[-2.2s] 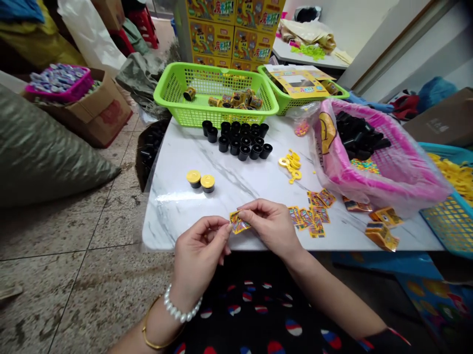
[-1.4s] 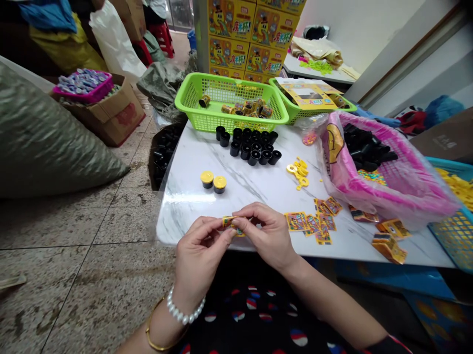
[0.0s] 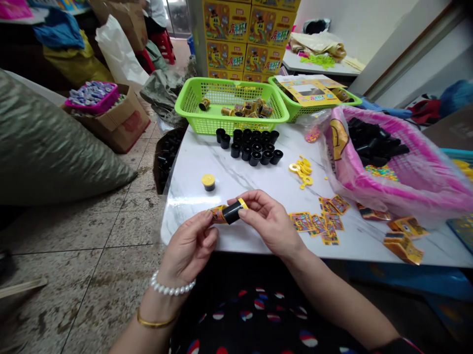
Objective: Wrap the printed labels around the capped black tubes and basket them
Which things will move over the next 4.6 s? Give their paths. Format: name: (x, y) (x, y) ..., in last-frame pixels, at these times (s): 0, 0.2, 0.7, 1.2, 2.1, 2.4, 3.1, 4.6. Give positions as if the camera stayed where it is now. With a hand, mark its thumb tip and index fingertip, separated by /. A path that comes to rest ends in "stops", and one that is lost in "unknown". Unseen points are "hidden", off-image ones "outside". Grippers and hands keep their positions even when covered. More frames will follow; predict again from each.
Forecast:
black tube with yellow cap: (234, 211) (237, 210) (241, 210) (245, 207) (257, 211) (255, 212) (240, 217) (241, 207)
yellow printed label sleeve: (219, 213) (221, 216) (224, 217) (225, 214) (239, 221) (236, 217) (235, 217) (237, 209)
left hand: (218, 214)/(221, 214) (220, 214)/(226, 222) (225, 215)/(225, 221) (227, 217)/(225, 216) (229, 222)/(220, 201) (244, 227)/(241, 215) (246, 227)/(242, 197) (246, 211)/(252, 205)
right hand: (238, 211)/(240, 202) (237, 209)/(240, 202) (241, 214)/(248, 203) (254, 201)/(252, 202) (257, 218)/(263, 202) (254, 222)/(261, 204) (256, 225)/(247, 210) (245, 217)/(247, 209)

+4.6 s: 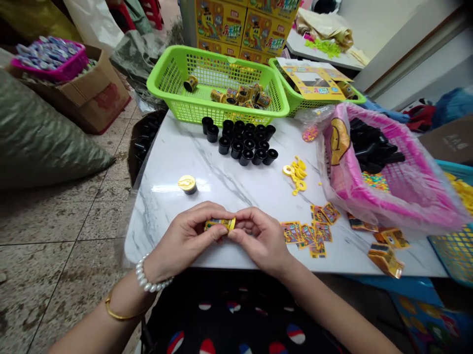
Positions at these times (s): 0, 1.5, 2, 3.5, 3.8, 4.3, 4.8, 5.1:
black tube with yellow cap: (223, 225) (221, 219) (229, 217) (229, 98) stops
yellow printed label sleeve: hidden hidden hidden hidden (305, 237) (273, 253) (234, 272) (227, 233)
yellow printed label sleeve: hidden hidden hidden hidden hidden hidden (236, 262) (226, 221)
left hand: (229, 230)/(237, 222) (235, 231)/(229, 223) (230, 230)/(225, 237) (242, 242)/(236, 229) (258, 232)/(251, 222) (270, 246)/(262, 238) (231, 261)/(238, 220) (220, 232)/(212, 224)
right hand: (228, 235)/(231, 224) (230, 238)/(236, 224) (233, 242)/(233, 228) (285, 225)/(285, 228) (297, 225)/(294, 212) (271, 246)/(263, 245) (236, 261)/(231, 267) (228, 225)/(231, 226)

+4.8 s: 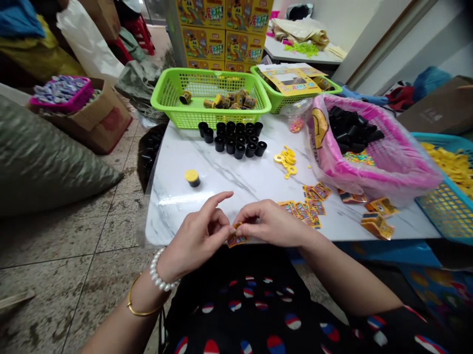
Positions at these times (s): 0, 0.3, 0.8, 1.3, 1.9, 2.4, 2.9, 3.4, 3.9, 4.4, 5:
black tube with yellow cap: (192, 178) (192, 178) (192, 178) (192, 178) (192, 178) (192, 178) (192, 178) (192, 178) (192, 178) (187, 176) (276, 122)
yellow printed label sleeve: (236, 237) (229, 209) (223, 214) (212, 221) (203, 228) (196, 228) (195, 227) (202, 224) (191, 230) (188, 227) (251, 135)
yellow printed label sleeve: (239, 233) (228, 202) (245, 197) (244, 201) stops
left hand: (233, 227)/(235, 197) (222, 207)/(216, 205) (221, 210)/(217, 216) (201, 228)/(201, 229) (192, 236)/(195, 239) (187, 239)/(179, 233) (191, 230)/(189, 233) (195, 229)/(198, 225) (185, 229)/(189, 234) (187, 230)/(186, 222) (246, 134)/(247, 135)
right hand: (238, 229)/(234, 234) (228, 202)/(232, 205) (240, 202)/(237, 187) (212, 221)/(218, 231) (205, 227)/(211, 239) (204, 226)/(205, 237) (202, 228)/(203, 236) (203, 223)/(210, 239) (197, 229)/(194, 239) (186, 182)/(178, 169) (294, 117)/(283, 110)

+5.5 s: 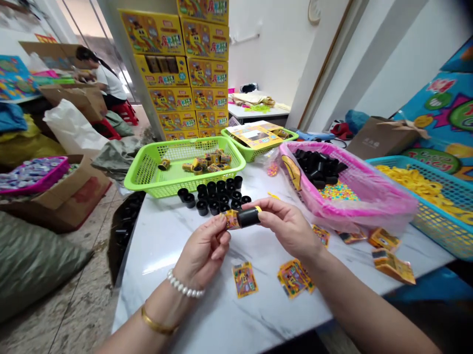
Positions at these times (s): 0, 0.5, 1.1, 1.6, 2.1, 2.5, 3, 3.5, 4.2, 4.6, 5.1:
black tube with yellow cap: (249, 216) (249, 219) (244, 222) (237, 224) (236, 227) (238, 228) (237, 233) hidden hidden hidden hidden
yellow printed label sleeve: (231, 219) (234, 221) (229, 224) (232, 224) (233, 227) (233, 228) (234, 235) hidden hidden hidden hidden
yellow printed label sleeve: (245, 279) (245, 279) (245, 279) (245, 279) (245, 279) (245, 279) (245, 279) (245, 279) (246, 266) (249, 277) (270, 284)
left hand: (227, 219)/(228, 220) (229, 219)/(232, 222) (239, 224)/(234, 212) (242, 228)/(240, 215) (247, 235)/(244, 220) (243, 225)/(242, 219) (240, 220)/(237, 232) (230, 214)/(227, 222) (244, 269)/(251, 259) (248, 272)/(251, 263) (270, 281)/(269, 271)
right hand: (256, 214)/(248, 208) (254, 222)/(252, 215) (250, 232)/(247, 214) (249, 230)/(243, 216) (245, 235)/(244, 225) (245, 233)/(242, 220) (239, 241)/(235, 219) (213, 146)/(221, 145) (338, 286)/(326, 283) (340, 299)/(328, 292) (274, 279)/(269, 262)

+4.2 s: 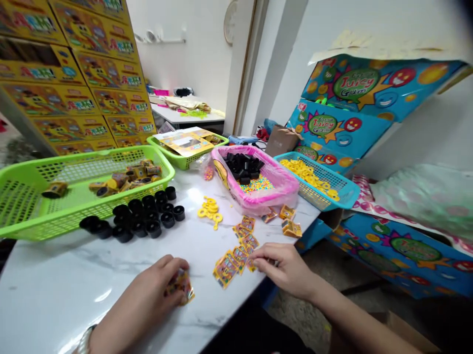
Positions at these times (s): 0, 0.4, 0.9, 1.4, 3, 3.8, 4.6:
yellow printed label sleeve: (182, 286) (183, 297) (199, 295) (224, 270) hidden hidden hidden
open black tube: hidden hidden hidden hidden hidden (151, 238) (162, 238)
left hand: (179, 291)/(187, 276) (180, 292)/(186, 280) (198, 292)/(199, 282) (185, 267)/(185, 265) (151, 242)/(140, 246) (165, 231)/(150, 235) (169, 240)/(157, 239)
right hand: (254, 268)/(248, 269) (257, 277)/(250, 277) (204, 287)/(201, 272) (233, 259)/(224, 251) (251, 182)/(249, 180) (264, 192)/(259, 194) (243, 178)/(241, 178)

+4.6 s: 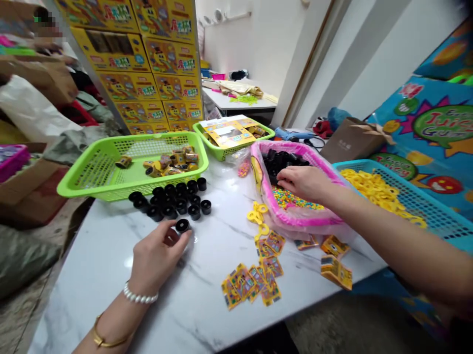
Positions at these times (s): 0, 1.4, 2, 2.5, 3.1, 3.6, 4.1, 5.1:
open black tube: (182, 227) (278, 181) (273, 176) (276, 179) (270, 188) (273, 190) (264, 197) (212, 238)
pinch of colorful candy beads: hidden hidden (288, 186) (289, 180) (283, 187) (275, 185) (258, 200) (212, 238)
left hand: (187, 232)/(178, 226) (277, 187)/(282, 177) (272, 182)/(277, 173) (274, 184)/(278, 177) (270, 195)/(273, 187) (274, 200)/(278, 188) (268, 202)/(272, 192) (198, 215)/(187, 207)
right hand: (281, 181)/(278, 180) (294, 190)/(289, 188) (289, 188)/(286, 184) (292, 182)/(287, 178) (290, 193)/(285, 188) (287, 183)/(280, 185) (285, 195)/(271, 199) (282, 198)/(279, 193)

